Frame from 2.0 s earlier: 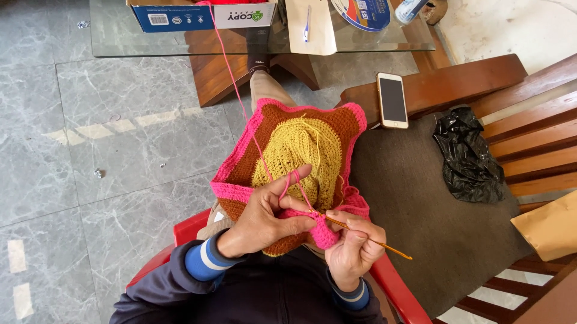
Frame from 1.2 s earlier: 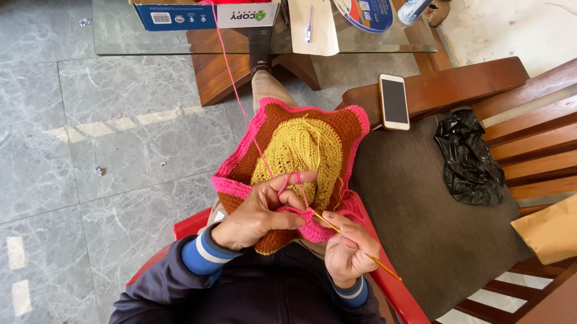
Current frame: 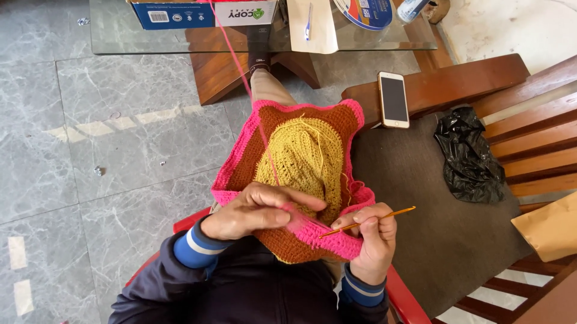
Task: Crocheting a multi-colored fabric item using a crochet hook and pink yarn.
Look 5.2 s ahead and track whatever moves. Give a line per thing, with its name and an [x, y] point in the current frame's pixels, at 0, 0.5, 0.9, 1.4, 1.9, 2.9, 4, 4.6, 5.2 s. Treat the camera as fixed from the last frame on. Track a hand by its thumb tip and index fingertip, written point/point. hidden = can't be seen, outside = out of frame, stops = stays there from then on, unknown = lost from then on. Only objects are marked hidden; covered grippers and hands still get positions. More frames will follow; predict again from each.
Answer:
orange crochet hook: [368, 221] [348, 232] [359, 212] [351, 214] [359, 212] [359, 238] [356, 239] [346, 232] [365, 237]
pink yarn strand: [252, 99] [240, 97] [237, 96] [242, 96] [241, 97] [229, 97] [233, 96] [242, 98] [231, 97]
left hand: [289, 219]/[304, 225] [315, 225]/[318, 173] [308, 220]/[313, 168] [310, 216]/[308, 190] [308, 216]/[315, 183] [297, 209]/[302, 204] [318, 230]/[280, 147] [308, 225]/[292, 152] [312, 218]/[296, 155]
right hand: [371, 218]/[357, 220] [351, 228]/[349, 221] [363, 211]/[353, 206] [349, 208]/[345, 202] [365, 210]/[351, 209] [358, 231]/[351, 231] [350, 229]/[348, 227] [343, 227]/[339, 222] [362, 229]/[357, 225]

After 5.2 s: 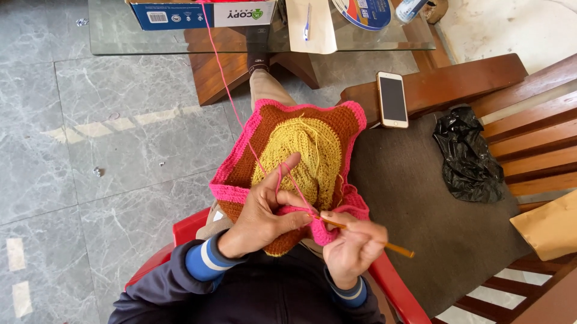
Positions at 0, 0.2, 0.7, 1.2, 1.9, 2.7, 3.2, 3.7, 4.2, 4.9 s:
orange crochet hook: [365, 237] [334, 226] [359, 243] [363, 236] [389, 227] [353, 223] [363, 213] [361, 209] [365, 230] [368, 251]
left hand: [312, 218]/[296, 155] [314, 219]/[294, 158] [301, 220]/[309, 166] [296, 227]/[317, 183] [304, 224]/[269, 224] [315, 230]/[300, 153] [311, 229]/[305, 156] [312, 226]/[304, 154] [309, 221]/[304, 156] [304, 218]/[299, 157]
right hand: [362, 229]/[357, 225] [321, 213]/[323, 207] [353, 233]/[352, 230] [361, 233]/[355, 228] [393, 224]/[380, 224] [355, 214]/[349, 213] [369, 208]/[355, 208] [367, 207]/[354, 205] [355, 218]/[346, 216] [365, 247]/[365, 240]

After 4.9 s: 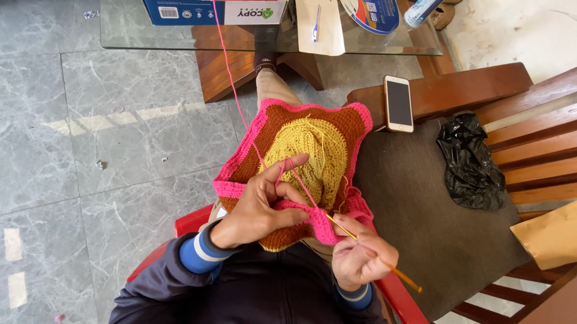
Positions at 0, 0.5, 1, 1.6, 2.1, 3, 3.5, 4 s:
orange crochet hook: [372, 252] [353, 217] [346, 230] [364, 212] [349, 253] [340, 225] [334, 226] [366, 226]
left hand: [309, 217]/[306, 156] [315, 219]/[314, 163] [316, 221]/[295, 146] [312, 222]/[302, 149] [314, 214]/[300, 150] [319, 221]/[316, 165] [313, 224]/[318, 170] [313, 216]/[320, 183]
right hand: [369, 247]/[369, 240] [354, 215]/[345, 210] [345, 220]/[342, 214] [372, 211]/[357, 210] [336, 227]/[334, 227] [333, 220]/[332, 213] [328, 223]/[327, 219] [366, 225]/[357, 218]

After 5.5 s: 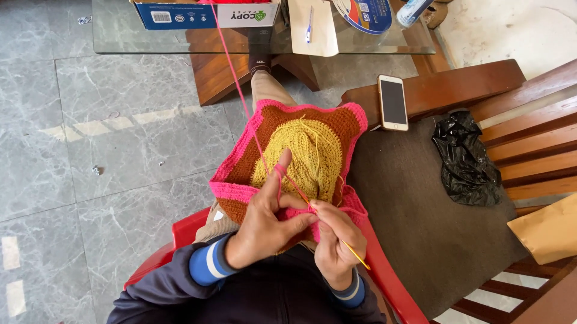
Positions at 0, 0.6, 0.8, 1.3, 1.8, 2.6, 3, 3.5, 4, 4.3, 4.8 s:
orange crochet hook: [334, 229] [350, 235] [360, 240] [358, 242] [353, 240] [360, 236] [335, 232] [348, 208] [335, 243] [324, 235] [356, 220]
pink yarn strand: [243, 97] [241, 98] [234, 97] [241, 97] [238, 96] [238, 99] [233, 99] [242, 100] [230, 100] [239, 100] [235, 98]
left hand: [316, 217]/[282, 152] [310, 221]/[300, 153] [305, 219]/[307, 160] [303, 224]/[313, 168] [308, 227]/[301, 165] [310, 228]/[314, 173] [306, 220]/[309, 168] [304, 227]/[318, 194] [306, 210]/[309, 174] [306, 216]/[313, 176] [307, 213]/[307, 183]
right hand: [325, 221]/[323, 212] [350, 231]/[346, 223] [357, 237]/[351, 226] [354, 242]/[351, 232] [351, 239]/[347, 230] [358, 234]/[353, 232] [336, 217]/[326, 214] [359, 203]/[346, 204] [322, 232]/[320, 222] [318, 229]/[316, 221] [351, 214]/[346, 214]

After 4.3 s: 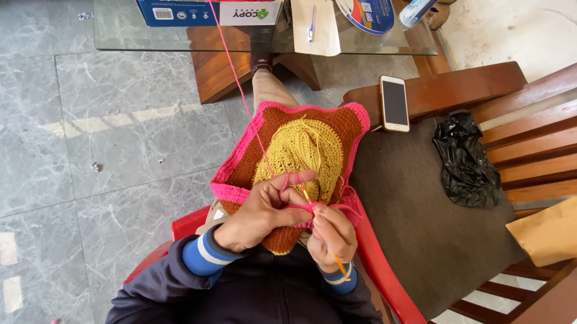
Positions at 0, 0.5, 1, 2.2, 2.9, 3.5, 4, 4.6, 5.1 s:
orange crochet hook: [326, 235] [358, 220] [321, 228] [344, 227] [344, 232] [322, 222] [357, 229] [360, 239] [367, 241]
left hand: [308, 216]/[316, 175] [309, 212]/[309, 182] [311, 214]/[294, 153] [317, 224]/[302, 155] [308, 230]/[314, 167] [313, 216]/[300, 162] [309, 218]/[314, 171] [308, 223]/[315, 167] [307, 225]/[321, 189]
right hand: [320, 229]/[318, 220] [353, 214]/[348, 214] [315, 218]/[315, 210] [344, 222]/[338, 217] [341, 231]/[335, 219] [318, 222]/[319, 212] [357, 226]/[349, 217] [357, 238]/[353, 227] [368, 243]/[362, 235]

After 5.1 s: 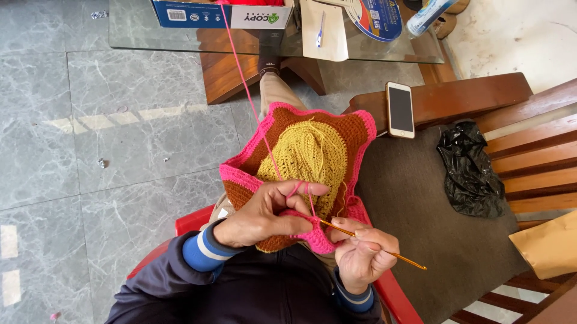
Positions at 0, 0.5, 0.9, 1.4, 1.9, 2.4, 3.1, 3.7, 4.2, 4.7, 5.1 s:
orange crochet hook: [371, 244] [371, 237] [371, 231] [357, 214] [362, 210] [361, 212] [358, 212] [359, 214] stops
left hand: [312, 226]/[327, 190] [315, 220]/[309, 218] [312, 221]/[323, 198] [320, 221]/[327, 186] [316, 221]/[322, 199] [316, 223]/[322, 202] [314, 224]/[321, 202] [319, 225]/[326, 198] [318, 229]/[326, 201] [316, 228]/[327, 201] [310, 226]/[322, 203]
right hand: [373, 246]/[366, 238] [373, 236]/[366, 230] [375, 228]/[367, 225] [364, 212]/[350, 212] [370, 208]/[356, 211] [368, 211]/[361, 200] [364, 210]/[359, 203] [366, 211]/[359, 206] [367, 211]/[360, 204] stops

